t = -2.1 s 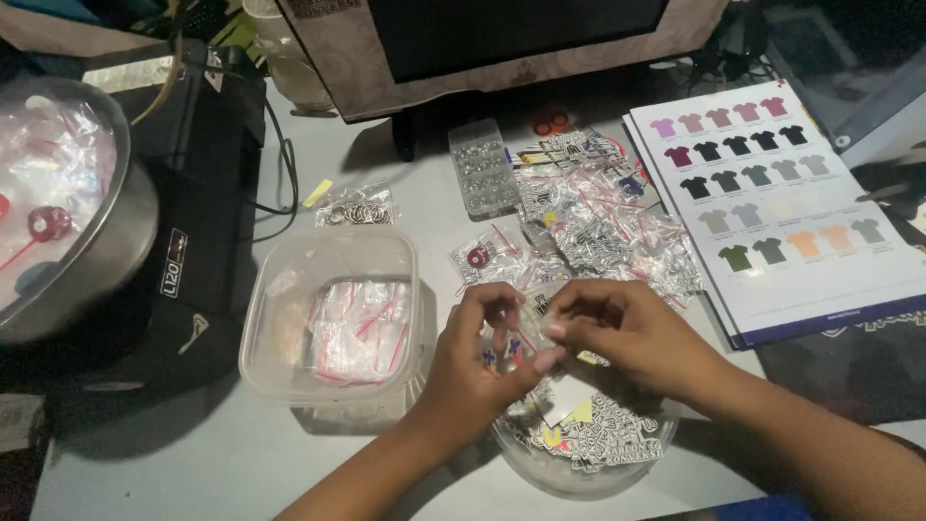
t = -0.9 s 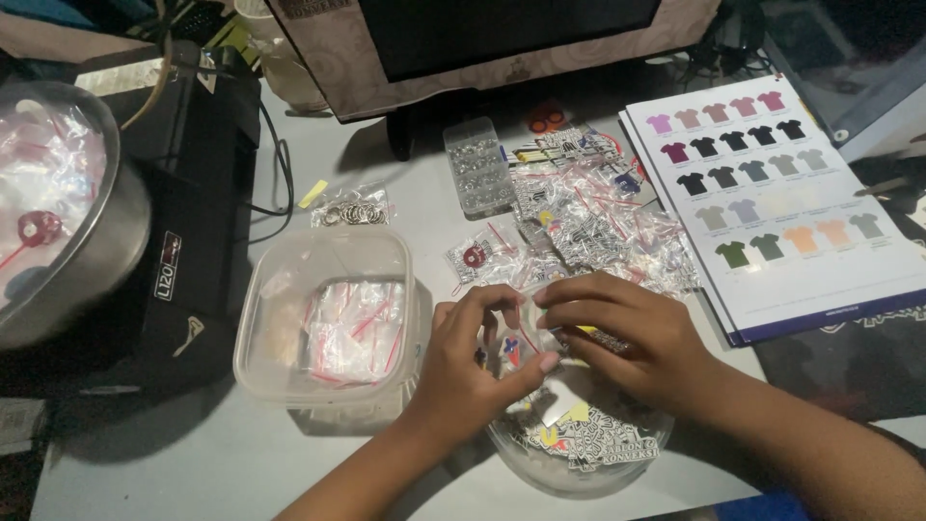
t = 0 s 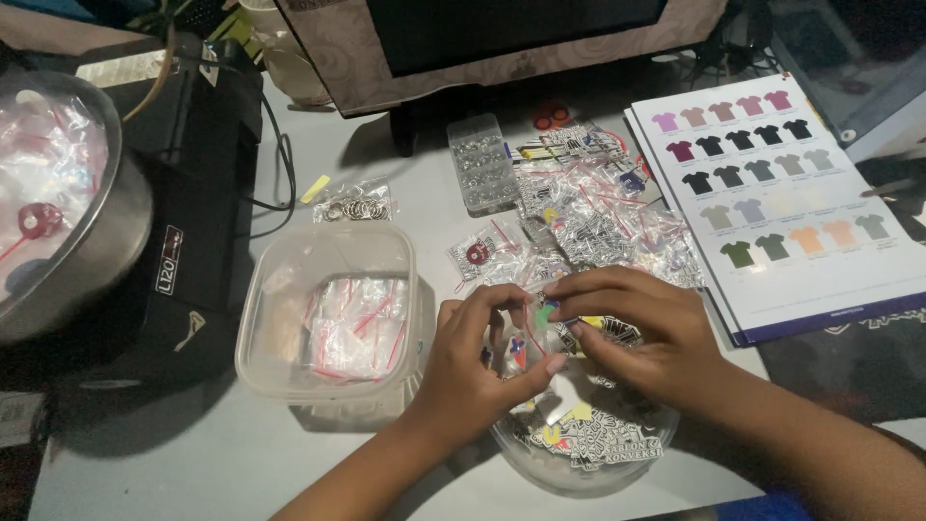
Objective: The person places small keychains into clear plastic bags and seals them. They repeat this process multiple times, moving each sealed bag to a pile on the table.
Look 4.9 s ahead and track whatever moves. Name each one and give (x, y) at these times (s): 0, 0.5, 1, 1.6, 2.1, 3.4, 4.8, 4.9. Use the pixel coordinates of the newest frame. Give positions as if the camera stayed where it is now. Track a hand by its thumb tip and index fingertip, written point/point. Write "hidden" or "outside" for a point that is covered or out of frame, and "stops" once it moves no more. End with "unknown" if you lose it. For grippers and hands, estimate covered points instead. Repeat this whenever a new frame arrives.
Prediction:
clear zip bag with colorful keychains: (521, 344) (523, 345) (526, 348) (528, 355) (530, 338) (531, 333) (542, 353) (541, 351)
small green keychain: (546, 314) (539, 323) (534, 336) (519, 374) (542, 341) (534, 344) (538, 363) hidden
left hand: (558, 364)/(526, 307) (561, 363)/(524, 308) (567, 369)/(530, 310) (573, 378)/(546, 325) (534, 335)/(532, 311) (525, 320)/(527, 323) (533, 335)/(533, 325) (544, 352)/(538, 320)
right hand: (573, 328)/(558, 314) (569, 337)/(554, 326) (557, 335)/(549, 308) (541, 353)/(526, 343) (553, 328)/(559, 326) (565, 321)/(550, 318) (556, 322)/(554, 313) (554, 323)/(555, 312)

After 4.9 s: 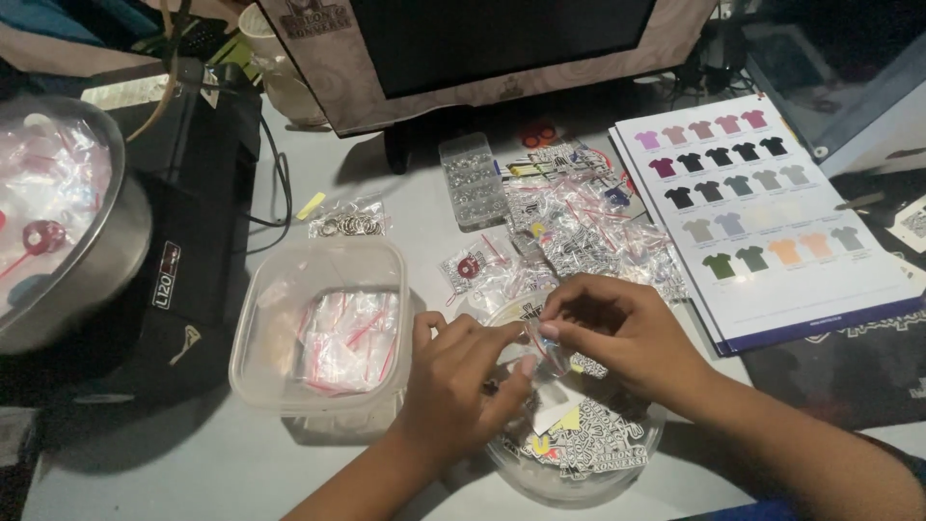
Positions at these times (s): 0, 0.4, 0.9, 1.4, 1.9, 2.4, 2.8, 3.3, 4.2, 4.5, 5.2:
clear zip bag with colorful keychains: (530, 360) (521, 357) (523, 359) (517, 357) (502, 349) (502, 349) (514, 345) (523, 355) (535, 307) (531, 298) (510, 340)
left hand: (531, 361)/(526, 331) (557, 372)/(522, 311) (555, 368)/(522, 321) (547, 368)/(519, 321) (531, 354)/(518, 319) (532, 355)/(517, 313) (545, 364)/(526, 325) (552, 368)/(534, 325) (513, 328)/(508, 344) (528, 354)/(497, 276) (536, 357)/(507, 313)
right hand: (542, 333)/(543, 323) (547, 331)/(546, 321) (547, 338)/(547, 313) (574, 314)/(560, 301) (519, 427)/(516, 422) (544, 383)/(547, 377) (560, 334)/(552, 313) (547, 357)/(536, 347) (568, 304)/(577, 297) (567, 311)/(577, 304) (554, 348)/(546, 328)

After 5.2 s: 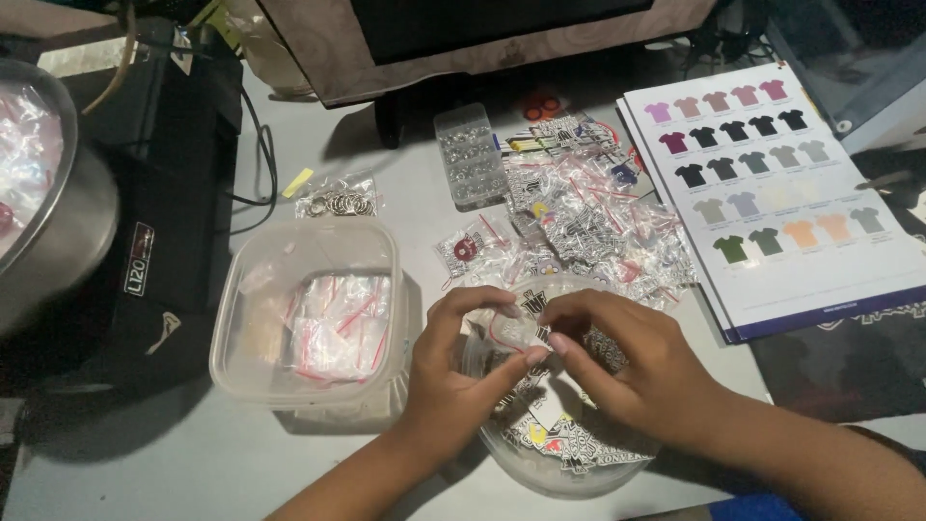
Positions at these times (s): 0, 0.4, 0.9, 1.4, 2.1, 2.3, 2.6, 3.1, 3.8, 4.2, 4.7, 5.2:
clear zip bag with colorful keychains: (509, 333) (509, 342) (501, 338) (496, 338) (511, 333) (513, 337) (498, 325) (494, 336) (506, 359) (516, 359) (516, 365) (471, 381)
left hand: (536, 351)/(506, 304) (547, 361)/(530, 304) (537, 353)/(515, 294) (535, 356)/(513, 293) (525, 356)/(526, 299) (534, 362)/(531, 300) (516, 343)/(508, 286) (524, 354)/(507, 296) (547, 393)/(525, 319) (552, 396)/(533, 323) (556, 405)/(538, 327) (424, 363)/(482, 311)
right hand: (556, 342)/(547, 320) (541, 434)/(522, 422) (529, 410)/(529, 391) (544, 393)/(544, 384) (565, 347)/(579, 352) (569, 327)/(583, 327) (524, 418)/(533, 394) (537, 381)/(545, 372) (573, 340)/(547, 327) (578, 338)/(562, 323) (568, 383)/(558, 334) (546, 406)/(508, 381)

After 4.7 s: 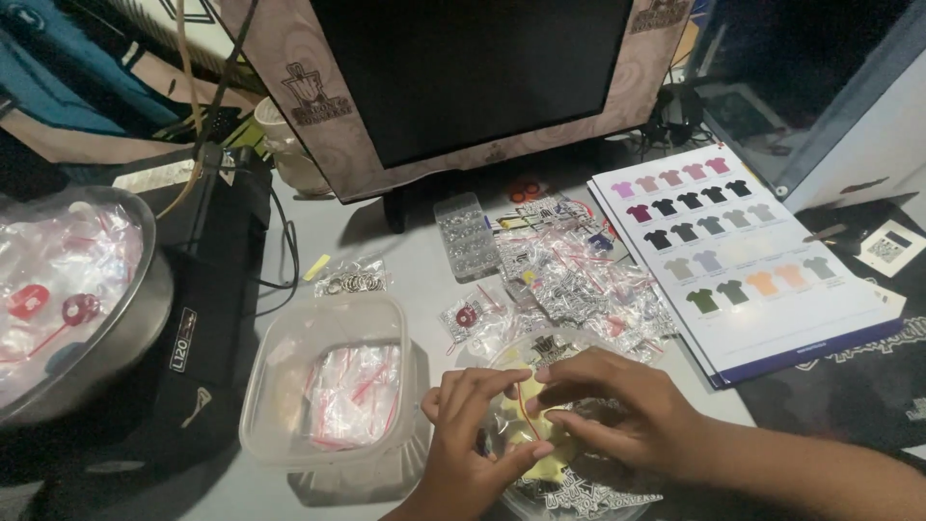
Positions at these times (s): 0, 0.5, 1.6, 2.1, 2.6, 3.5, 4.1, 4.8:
clear zip bag with colorful keychains: (512, 414) (470, 423) (467, 393) (463, 392) (478, 409) (505, 400) (500, 415) (554, 346)
left hand: (550, 449)/(529, 378) (428, 406)/(476, 363) (450, 418)/(488, 365) (446, 415)/(478, 361) (488, 432)/(480, 364) (538, 423)/(504, 365) (531, 428)/(504, 378) (554, 386)/(548, 363)
right hand: (557, 424)/(543, 379) (542, 450)/(507, 430) (513, 440)/(522, 436) (503, 435)/(506, 430) (529, 399)/(522, 392) (531, 391)/(511, 378) (525, 432)/(521, 419) (592, 311)/(567, 312)

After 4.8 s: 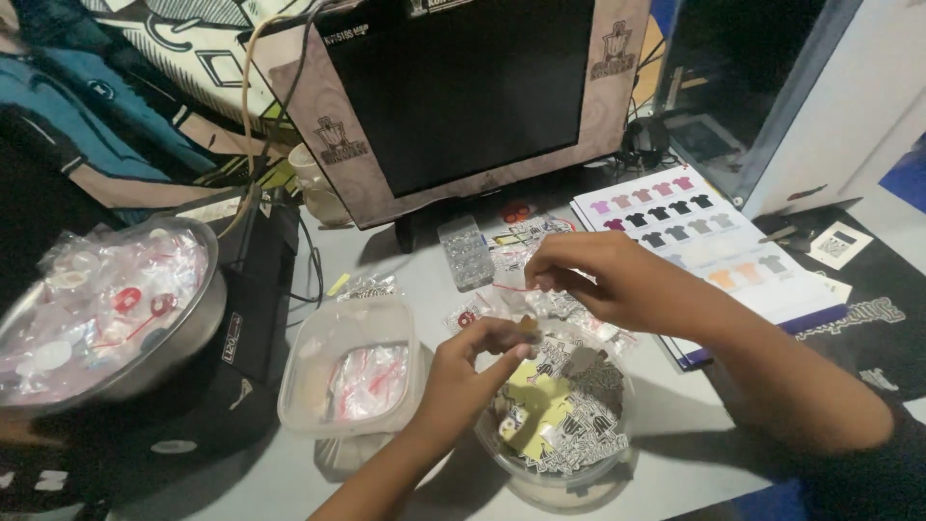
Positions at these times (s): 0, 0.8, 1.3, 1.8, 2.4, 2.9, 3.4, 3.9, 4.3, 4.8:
clear zip bag with colorful keychains: (522, 313) (557, 267) (540, 294) stops
clear zip bag with red seal: hidden hidden hidden hidden (400, 319) (503, 378) (500, 370) (500, 376) (500, 375) (502, 349)
left hand: (529, 351)/(525, 336) (496, 355)/(497, 341) (427, 327)/(428, 318) (354, 380)/(361, 377) (405, 323)/(406, 304) (499, 370)/(505, 368) (524, 394)/(494, 342) (524, 398)/(495, 356) (525, 388)/(499, 354) (498, 368)/(488, 340)
right hand: (551, 286)/(531, 286) (590, 261)/(570, 246) (581, 250)/(576, 232) (573, 274)/(571, 264) (571, 287)/(565, 270) (522, 365)/(521, 365) (516, 387)/(527, 385) (513, 402)/(520, 367) (518, 380)/(512, 382) (525, 345)/(515, 349)

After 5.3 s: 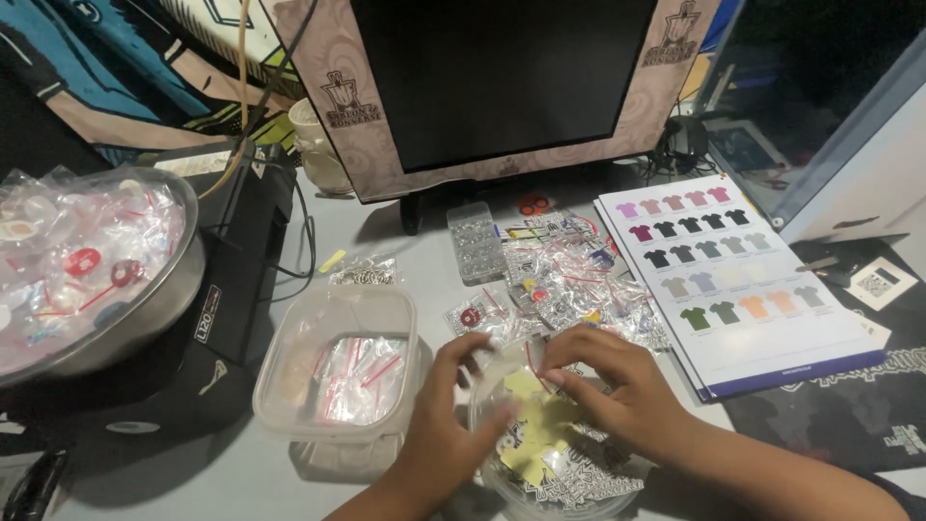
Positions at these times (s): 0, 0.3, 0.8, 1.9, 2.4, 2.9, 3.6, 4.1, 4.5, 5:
clear zip bag with red seal: (517, 373) (510, 403) (499, 395) (491, 406) stops
left hand: (514, 404)/(490, 343) (539, 422)/(522, 371) (527, 413)/(509, 358) (512, 424)/(495, 365) (520, 428)/(509, 368) (531, 430)/(518, 372) (524, 431)/(513, 370) (520, 429)/(512, 369) stops
right hand: (548, 376)/(543, 375) (538, 414)/(532, 400) (564, 361)/(545, 355) (509, 425)/(497, 416) (528, 376)/(522, 374) (540, 383)/(533, 371) (538, 366)/(525, 353) (533, 395)/(545, 398) (511, 447)/(510, 420) (517, 441)/(508, 417)

